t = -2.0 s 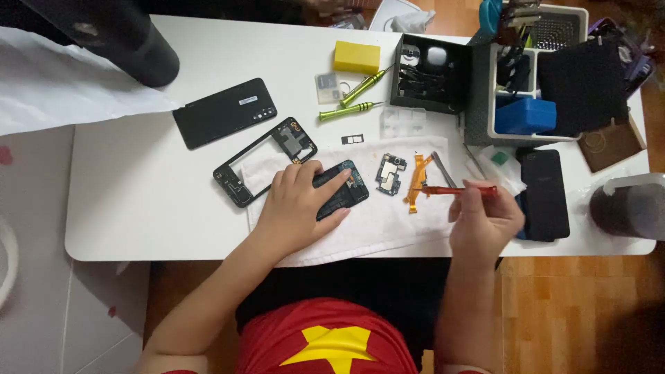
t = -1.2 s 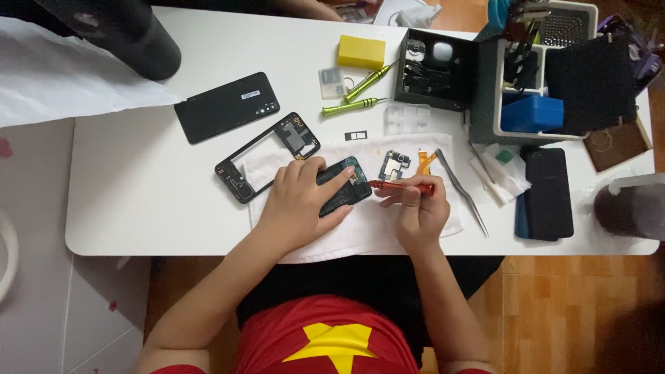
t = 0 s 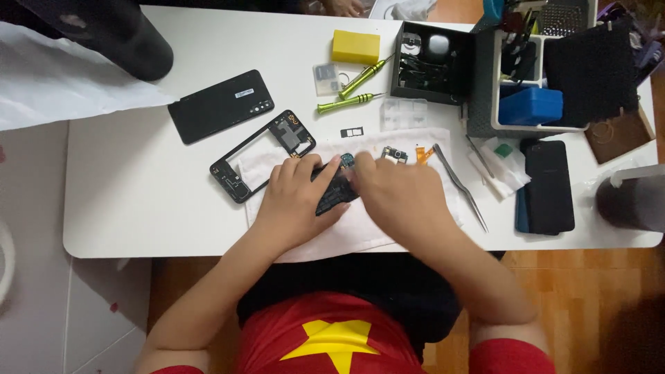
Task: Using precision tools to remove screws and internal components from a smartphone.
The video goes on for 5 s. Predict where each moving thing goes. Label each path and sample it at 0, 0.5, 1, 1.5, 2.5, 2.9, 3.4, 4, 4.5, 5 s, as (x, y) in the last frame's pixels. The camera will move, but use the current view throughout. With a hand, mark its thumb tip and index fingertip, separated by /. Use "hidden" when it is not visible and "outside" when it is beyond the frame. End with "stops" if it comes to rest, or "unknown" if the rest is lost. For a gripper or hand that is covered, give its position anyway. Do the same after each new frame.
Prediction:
right hand: (366, 177)/(371, 177) (375, 160)/(367, 152) (375, 164)/(356, 155) (374, 171)/(359, 164) (371, 180)/(346, 162) (366, 169)/(351, 156) (362, 160)/(360, 163) (359, 162)/(364, 165) stops

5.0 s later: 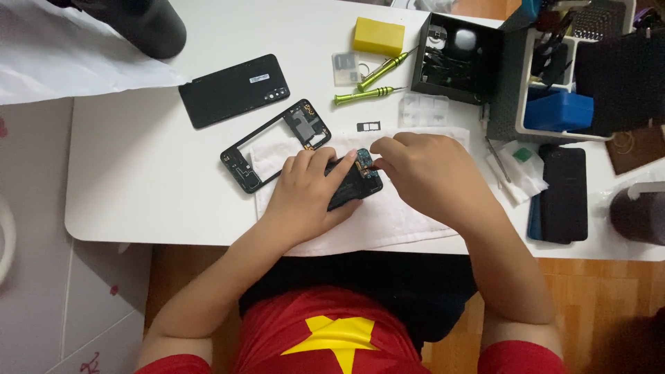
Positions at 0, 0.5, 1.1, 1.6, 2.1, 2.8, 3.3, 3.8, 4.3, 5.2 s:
left hand: (359, 201)/(355, 153) (358, 201)/(355, 152) (358, 201)/(355, 152) (358, 202)/(355, 153) (359, 201)/(355, 152) (352, 201)/(346, 168) (354, 202)/(347, 168) (352, 203)/(347, 164) (352, 201)/(350, 160) (356, 201)/(346, 166)
right hand: (380, 156)/(386, 162) (381, 161)/(385, 163) (381, 159)/(381, 159) (382, 159)/(383, 157) (381, 159)/(383, 156) (383, 169)/(359, 166) (385, 173)/(353, 161) (388, 175)/(329, 131) (385, 181)/(321, 136) (385, 168)/(317, 130)

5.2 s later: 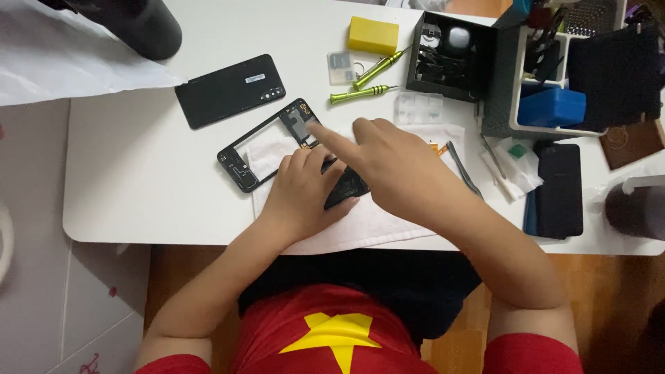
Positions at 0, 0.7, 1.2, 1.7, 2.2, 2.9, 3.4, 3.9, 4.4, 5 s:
red precision screwdriver: hidden hidden hidden (576, 206) (563, 217) (391, 196) (393, 195) (403, 194) stops
left hand: (353, 199)/(343, 164) (347, 201)/(345, 160) (348, 199)/(346, 159) (353, 198)/(349, 151) (355, 198)/(348, 151) (356, 198)/(350, 151) (358, 196)/(350, 150) (351, 164)/(349, 165) (359, 167)/(349, 176) (361, 167)/(357, 167)
right hand: (381, 165)/(313, 128) (386, 161)/(342, 133) (382, 169)/(340, 142) (585, 226)/(587, 213) (572, 234)/(574, 221) (397, 195)/(394, 190) (401, 196)/(396, 190) (410, 197)/(407, 189) stops

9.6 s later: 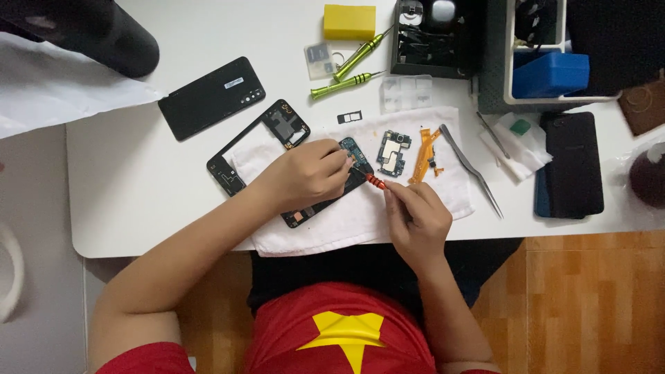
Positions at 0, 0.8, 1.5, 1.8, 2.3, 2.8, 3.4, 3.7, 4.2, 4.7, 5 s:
red precision screwdriver: (384, 187) (394, 182) (392, 183) (392, 183) (392, 181) hidden hidden hidden hidden (422, 184) (418, 201)
left hand: (351, 174)/(345, 167) (351, 174)/(345, 168) (350, 172)/(344, 168) (350, 173)/(343, 168) (350, 173)/(344, 167) (346, 172)/(337, 170) (345, 169)/(332, 172) (345, 171)/(332, 175) (345, 173)/(336, 169) (349, 168)/(349, 163) (355, 163)/(348, 158)
right hand: (391, 187)/(387, 182) (396, 182)/(393, 179) (394, 183)/(391, 181) (394, 184)/(392, 180) (392, 180)/(391, 178) (378, 158)/(377, 163) (375, 162)/(328, 148) (380, 156)/(341, 128) (384, 161)/(346, 143) (422, 190)/(418, 170) (420, 205)/(416, 195)

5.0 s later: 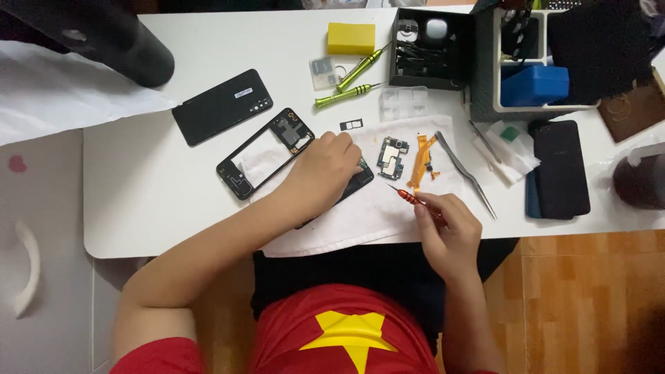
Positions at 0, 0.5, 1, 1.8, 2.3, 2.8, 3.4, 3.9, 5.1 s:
red precision screwdriver: (417, 202) (414, 200) (412, 200) (411, 200) (403, 199) (411, 202) stops
left hand: (358, 165)/(351, 161) (353, 181)/(342, 178) (345, 172)/(341, 176) (337, 182)/(340, 179) (373, 143)/(367, 144) (382, 111)/(387, 106) (386, 105)/(379, 101) (385, 106)/(378, 103) (384, 82)/(392, 80)
right hand: (419, 203)/(415, 194) (413, 199)/(411, 194) (413, 200)/(413, 194) (414, 199)/(413, 195) (414, 201)/(409, 195) (434, 119)/(422, 106) (406, 117)/(395, 105) (407, 114)/(403, 110) (404, 119)/(403, 121)

